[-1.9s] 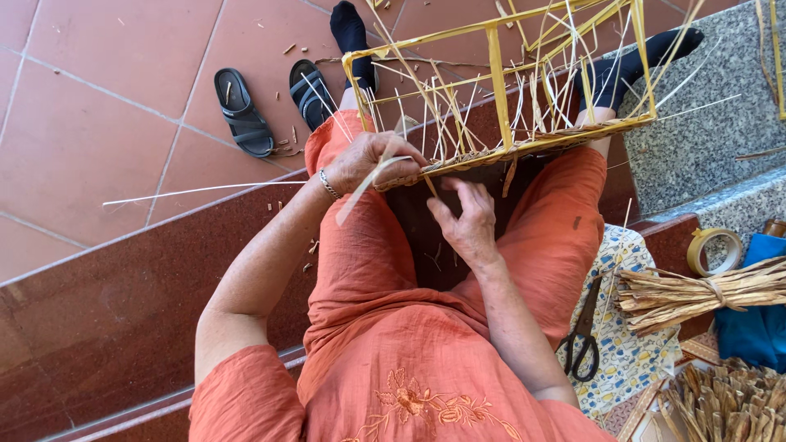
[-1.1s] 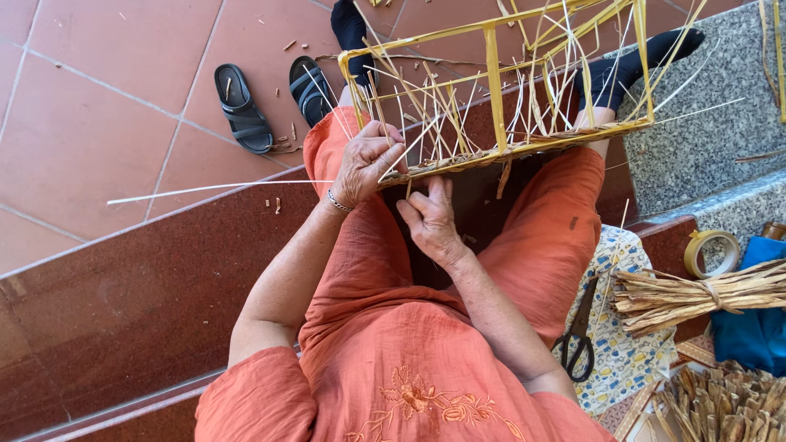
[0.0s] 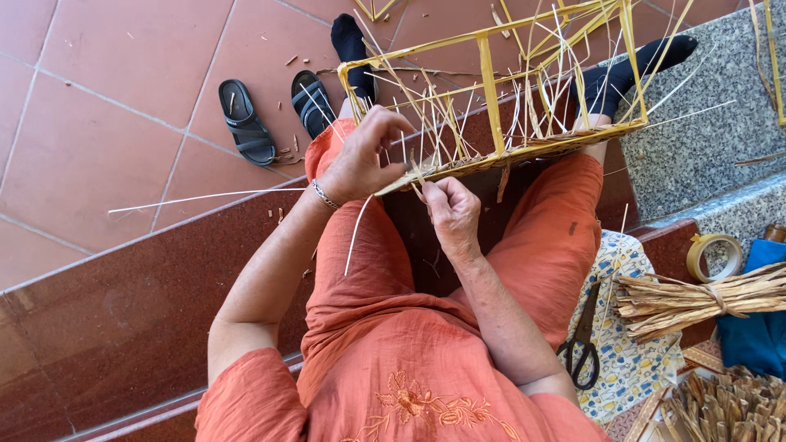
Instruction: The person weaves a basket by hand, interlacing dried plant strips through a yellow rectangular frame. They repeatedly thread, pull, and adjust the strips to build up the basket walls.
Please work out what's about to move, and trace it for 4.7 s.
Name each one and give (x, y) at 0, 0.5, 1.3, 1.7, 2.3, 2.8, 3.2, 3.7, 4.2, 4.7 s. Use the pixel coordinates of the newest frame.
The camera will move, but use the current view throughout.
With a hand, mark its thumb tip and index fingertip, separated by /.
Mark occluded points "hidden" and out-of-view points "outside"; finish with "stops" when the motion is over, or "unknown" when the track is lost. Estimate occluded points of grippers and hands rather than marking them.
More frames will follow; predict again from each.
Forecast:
dried tan weaving strip: (415, 182) (409, 163) (411, 164) (408, 170) (423, 188) (418, 186) (436, 212) (426, 179) (414, 169) (416, 171)
left hand: (402, 166)/(408, 136) (405, 158)/(413, 151) (422, 174)/(420, 162) (419, 178)/(426, 167) (404, 177)/(423, 177) (408, 192)/(416, 181) (406, 187)/(415, 182) (410, 168)/(417, 143) (411, 161)/(417, 158) (424, 173)/(421, 161)
right hand: (428, 185)/(429, 202) (425, 187)/(428, 186) (420, 178)/(433, 182) (418, 184)/(428, 183) (436, 213)/(443, 198) (419, 189)/(421, 184) (437, 202)/(431, 195) (432, 187)/(430, 203) (432, 185)/(435, 184) (426, 176)/(435, 180)

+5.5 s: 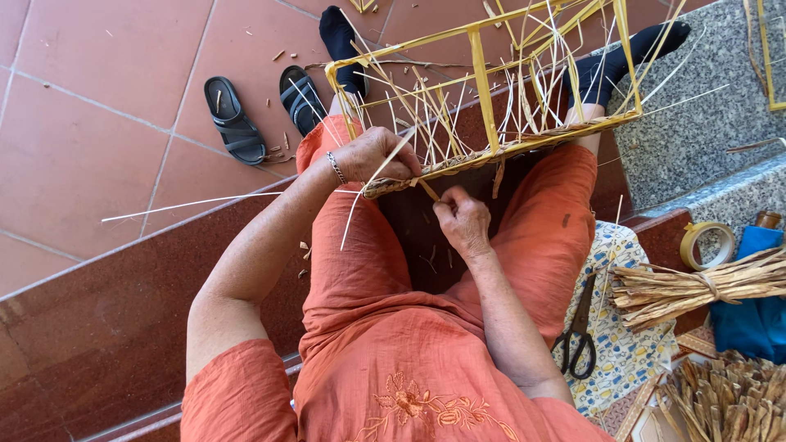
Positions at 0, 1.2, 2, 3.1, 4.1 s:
dried tan weaving strip: (427, 189) (428, 181) (429, 185) (402, 153) (404, 151)
left hand: (411, 178)/(422, 172) (423, 166)/(425, 170) (415, 167)/(419, 174) (421, 152)/(424, 137) (426, 153)/(425, 149)
right hand: (436, 198)/(440, 197) (433, 180)/(435, 178) (436, 196)/(439, 192) (435, 179)/(438, 181) (438, 170)/(436, 176)

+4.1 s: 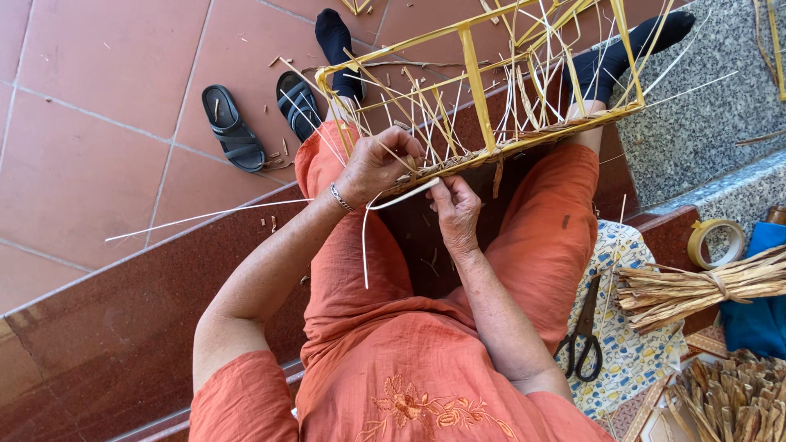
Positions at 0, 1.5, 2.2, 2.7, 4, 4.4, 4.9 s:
dried tan weaving strip: (395, 157) (425, 170) (427, 168) (420, 199) (425, 194) (411, 183) (412, 176)
left hand: (417, 158)/(417, 154) (432, 174)/(432, 163) (423, 184)/(432, 176) (414, 152)/(419, 167) (378, 156)/(403, 156) (405, 141)/(415, 137) (415, 178)/(426, 162)
right hand: (431, 175)/(429, 181) (429, 173)/(442, 176) (431, 188)/(437, 195) (419, 228)/(426, 228) (425, 208)/(431, 194) (418, 193)/(420, 187) (416, 172)/(435, 163)

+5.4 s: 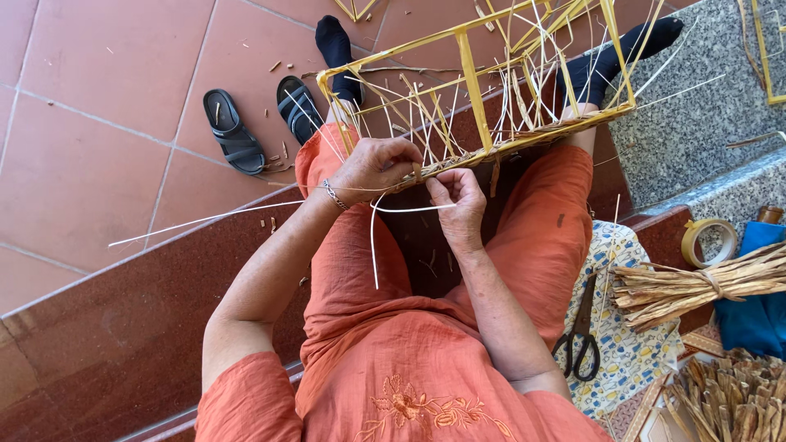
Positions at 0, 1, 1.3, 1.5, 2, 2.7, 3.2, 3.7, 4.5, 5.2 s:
dried tan weaving strip: (415, 176) (419, 176) (420, 189) (419, 192) (417, 198) (428, 188) (403, 178) (411, 182) (427, 177) (428, 182)
left hand: (415, 170)/(417, 161) (426, 177)/(429, 174) (422, 180)/(432, 175) (420, 175)/(426, 174) (417, 180)/(413, 173) (419, 186)/(424, 176) (423, 161)/(426, 151) (417, 166)/(427, 161) (430, 171)/(434, 161) (423, 180)/(427, 170)
right hand: (429, 178)/(439, 178) (423, 186)/(432, 183) (423, 208)/(427, 207) (421, 215)/(426, 210) (414, 197)/(414, 199) (442, 189)/(438, 197) (432, 183)/(435, 184) (429, 177)/(438, 177) (428, 173)/(440, 175) (435, 187)/(440, 189)

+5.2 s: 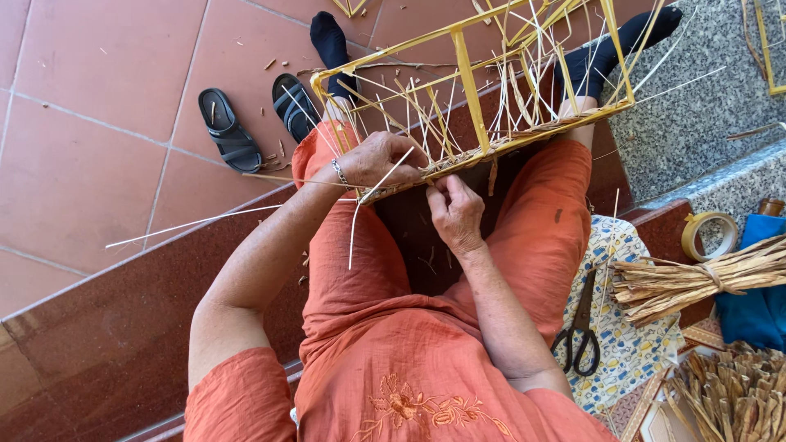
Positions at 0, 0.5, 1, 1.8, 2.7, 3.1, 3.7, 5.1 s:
left hand: (419, 177)/(423, 167) (428, 176)/(433, 167) (426, 164)/(429, 152) (426, 176)/(430, 171) (426, 172)/(431, 167) (435, 168)/(431, 163) (429, 167)/(428, 165) (452, 153)/(458, 145)
right hand: (431, 184)/(436, 186) (438, 169)/(440, 175) (432, 170)/(443, 172) (429, 164)/(443, 170) (422, 180)/(438, 173) (430, 181)/(433, 182) (464, 171)/(467, 169) (561, 116)/(556, 109)

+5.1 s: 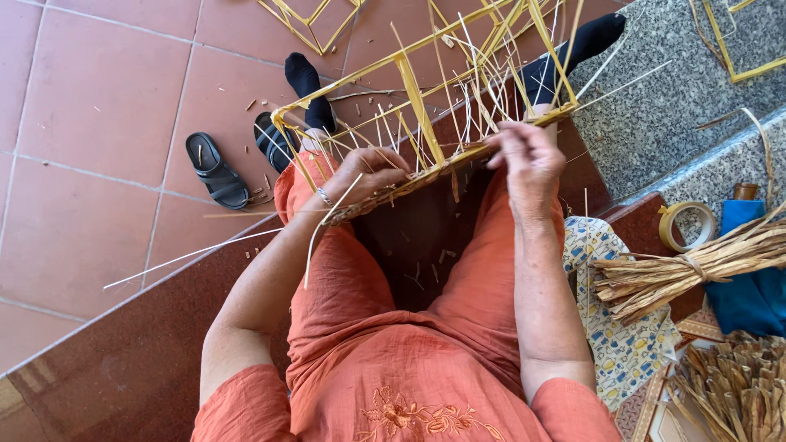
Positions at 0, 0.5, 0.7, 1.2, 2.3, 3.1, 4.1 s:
yellow-framed woven basket: (424, 113) (426, 100) (421, 102) (424, 119) (405, 139) (407, 137) (410, 130)
left hand: (410, 170)/(416, 162) (335, 246)/(334, 232) (329, 204)/(320, 186) (319, 195)/(317, 188) (289, 222)/(291, 220) (309, 246)/(284, 221) (310, 245)/(293, 220)
right hand: (506, 126)/(501, 120) (556, 79)/(575, 56) (555, 86)/(558, 73) (551, 123)/(558, 107) (640, 288)/(640, 304) (603, 304)/(605, 296) (644, 326)/(649, 327)

